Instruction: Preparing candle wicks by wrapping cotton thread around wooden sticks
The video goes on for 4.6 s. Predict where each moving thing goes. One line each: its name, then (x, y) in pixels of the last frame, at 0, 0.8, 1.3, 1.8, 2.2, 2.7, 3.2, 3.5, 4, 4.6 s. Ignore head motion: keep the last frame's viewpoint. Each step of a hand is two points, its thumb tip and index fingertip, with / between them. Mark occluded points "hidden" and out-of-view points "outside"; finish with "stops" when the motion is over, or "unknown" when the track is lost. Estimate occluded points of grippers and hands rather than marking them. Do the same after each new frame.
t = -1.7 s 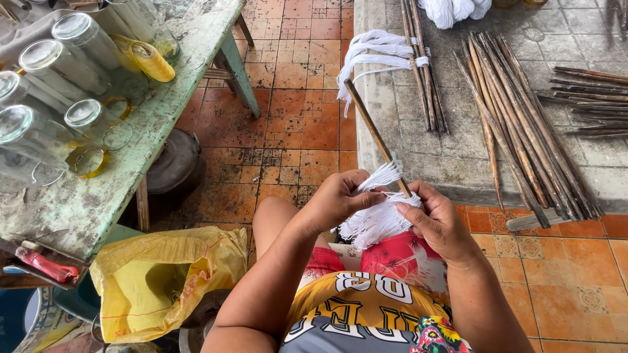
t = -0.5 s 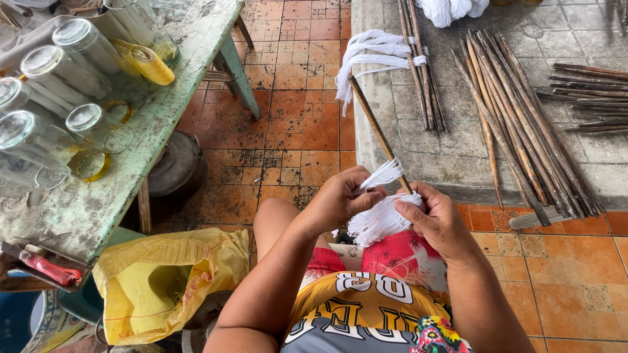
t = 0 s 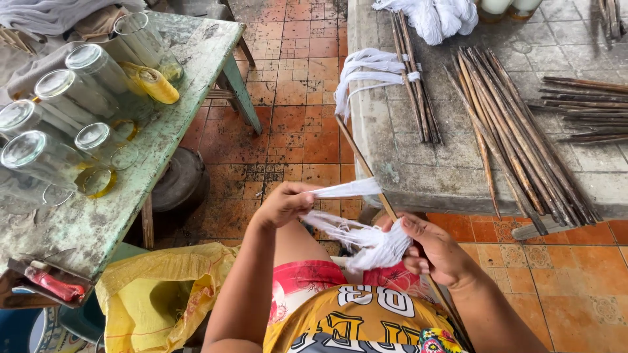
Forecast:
dark wooden stick: (400, 227) (396, 250) (404, 251) (436, 237) (441, 242) (430, 243) (405, 249) (396, 247) (394, 250) (401, 245)
large bundle of white cotton wicks: (375, 244) (371, 266) (383, 272) (414, 276) (422, 275) (415, 274) (402, 293) (394, 299) (393, 300) (395, 284)
small bunch of white cotton wicks: (348, 189) (364, 218) (372, 211) (392, 215) (408, 219) (401, 223) (374, 232) (365, 235) (368, 237) (381, 214)
gray-brown wooden stick: (493, 147) (493, 147) (493, 147) (493, 147) (496, 143) (467, 83) (190, 106) (224, 137) (252, 140) (402, 207)
left hand: (314, 200)/(321, 191) (358, 166)/(364, 190) (377, 219)/(385, 210) (402, 158)/(413, 153) (512, 127)/(493, 136) (473, 97)/(475, 89) (217, 83)/(201, 111) (230, 103)/(216, 131) (264, 110)/(236, 134) (355, 224)/(363, 217)
right hand: (403, 222)/(386, 228) (385, 254)/(384, 246) (392, 216)/(379, 222) (442, 217)/(408, 190) (441, 227)/(416, 198) (430, 234)/(406, 204) (411, 229)/(372, 215) (400, 237)/(361, 221) (398, 239)/(358, 224) (452, 217)/(382, 201)

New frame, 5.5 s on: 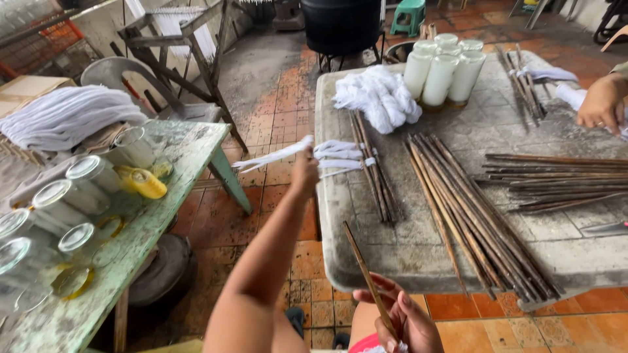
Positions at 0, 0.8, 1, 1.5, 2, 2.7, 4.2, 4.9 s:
dark wooden stick: (390, 324) (392, 303) (347, 316) (306, 290) (346, 282) (357, 286) (355, 292) (355, 296)
large bundle of white cotton wicks: (386, 349) (372, 346) outside (305, 311) (327, 317) (337, 316) (332, 328) (339, 331)
small bunch of white cotton wicks: (280, 154) (334, 144) stops
gray-brown wooden stick: (310, 162) (366, 168) stops
small bunch of white cotton wicks: hidden hidden hidden hidden hidden hidden (332, 291) (317, 272)
left hand: (314, 161)/(313, 145) (342, 225)/(355, 214) (314, 248)/(323, 258) (233, 232)/(247, 237) (325, 294)/(325, 289) (330, 300)/(329, 296) (323, 287)/(333, 299) (307, 273)/(316, 276)
right hand: (402, 293)/(370, 279) (390, 285)/(379, 272) (339, 295)/(334, 285) (341, 348)/(336, 295) (343, 294)/(338, 285) (350, 301)/(349, 296) (341, 298)/(341, 300) (346, 306)/(345, 308)

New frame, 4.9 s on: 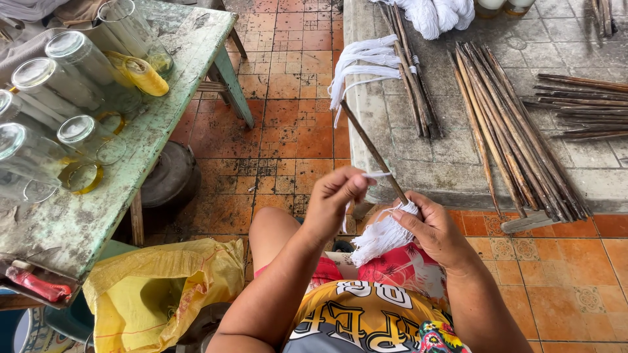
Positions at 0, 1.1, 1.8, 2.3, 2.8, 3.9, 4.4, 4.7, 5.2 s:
large bundle of white cotton wicks: (385, 233) (386, 226) (383, 231) (381, 233) (382, 230) (377, 225) (370, 228) stops
small bunch of white cotton wicks: (373, 176) (387, 187) (380, 189) (378, 188) (381, 182) (371, 173) (365, 176) (372, 185) (377, 182)
left hand: (363, 176)/(371, 180) (391, 211)/(385, 207) (388, 218)/(383, 210) (388, 206)/(387, 193) (390, 223)/(384, 208) (365, 178)/(369, 183) (367, 181)/(369, 181) (385, 209)/(380, 207) (374, 201)/(377, 200)
right hand: (395, 211)/(392, 213) (400, 206)/(396, 203) (392, 210)/(390, 209) (393, 213)/(391, 209) (399, 207)/(396, 206) (393, 212)/(390, 200) (394, 218)/(391, 206) (396, 213)/(392, 205) (394, 205)/(389, 198)

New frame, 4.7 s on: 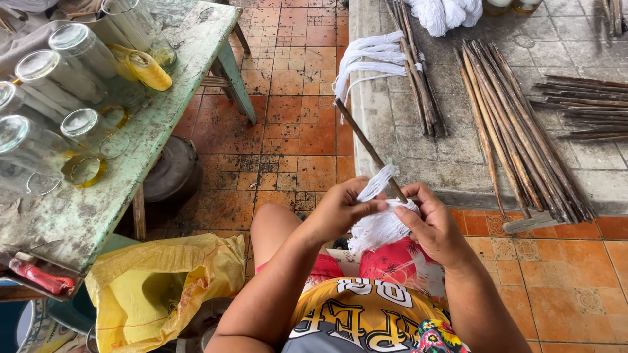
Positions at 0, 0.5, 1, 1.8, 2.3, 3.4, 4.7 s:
dark wooden stick: (403, 200) (411, 197) (412, 196) (414, 197) (416, 191) (412, 198) (412, 198)
small bunch of white cotton wicks: (378, 182) (382, 179) (386, 179) (388, 179) (391, 180) (381, 173) (387, 184)
left hand: (390, 207)/(385, 205) (379, 198)/(382, 198) (386, 201)/(382, 204) (383, 193)/(379, 197) (396, 211)/(392, 203) (370, 176)/(373, 178) (392, 214)/(385, 209)
right hand: (401, 211)/(397, 203) (399, 203)/(394, 196) (402, 199)/(397, 195) (401, 204)/(398, 202) (396, 201)/(392, 193) (392, 208)/(392, 203) (388, 205)/(386, 204)

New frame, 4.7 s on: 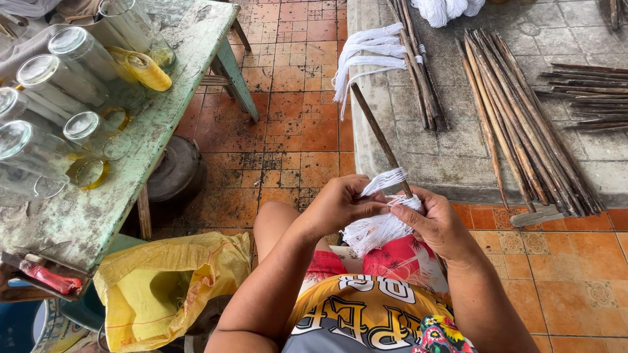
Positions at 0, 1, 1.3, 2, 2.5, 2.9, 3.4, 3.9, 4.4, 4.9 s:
small bunch of white cotton wicks: (384, 180) (383, 176) (382, 177) (379, 175) (385, 176) (382, 176) (384, 178) (378, 167) (381, 178) (360, 157)
left hand: (389, 211)/(382, 206) (387, 211)/(386, 202) (391, 217)/(385, 207) (388, 190)/(386, 185) (392, 201)/(383, 206) (383, 199)/(374, 204) (391, 208)/(385, 204) (369, 178)/(373, 182) (387, 200)/(370, 207) (358, 163)/(367, 167)
right hand: (385, 202)/(383, 201) (391, 204)/(385, 195) (397, 207)/(392, 198) (398, 209)/(396, 206) (400, 207)/(397, 204) (401, 208)/(396, 198) (401, 209)/(397, 196) (399, 202)/(396, 201) (394, 206)/(392, 204) (390, 209)/(386, 201)

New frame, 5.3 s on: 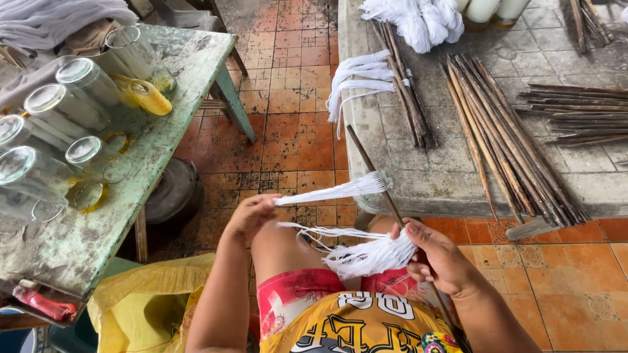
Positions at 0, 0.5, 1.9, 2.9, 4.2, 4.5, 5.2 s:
dark wooden stick: (407, 233) (385, 255) (453, 239) (405, 250) (400, 247) (414, 236) (425, 232)
large bundle of white cotton wicks: (373, 255) (368, 270) (430, 285) (395, 286) (390, 286) (398, 285) (403, 286)
light brown pointed wooden stick: (472, 141) (472, 141) (473, 141) (290, 71) (259, 116) (282, 162) (375, 199)
small bunch of white cotton wicks: (339, 190) (349, 213) (439, 204) (374, 218) (368, 221) (380, 211) (398, 208)
left hand: (275, 204)/(280, 201) (326, 160)/(341, 176) (493, 157)/(479, 168) (296, 80)/(306, 60) (281, 119)/(288, 133) (309, 169)/(319, 173) (277, 197)/(290, 198)
right hand: (410, 230)/(397, 239) (387, 256)/(375, 265) (452, 215)/(431, 190) (397, 228)/(377, 204) (395, 221)/(359, 213) (474, 198)/(386, 188) (421, 202)/(396, 190)

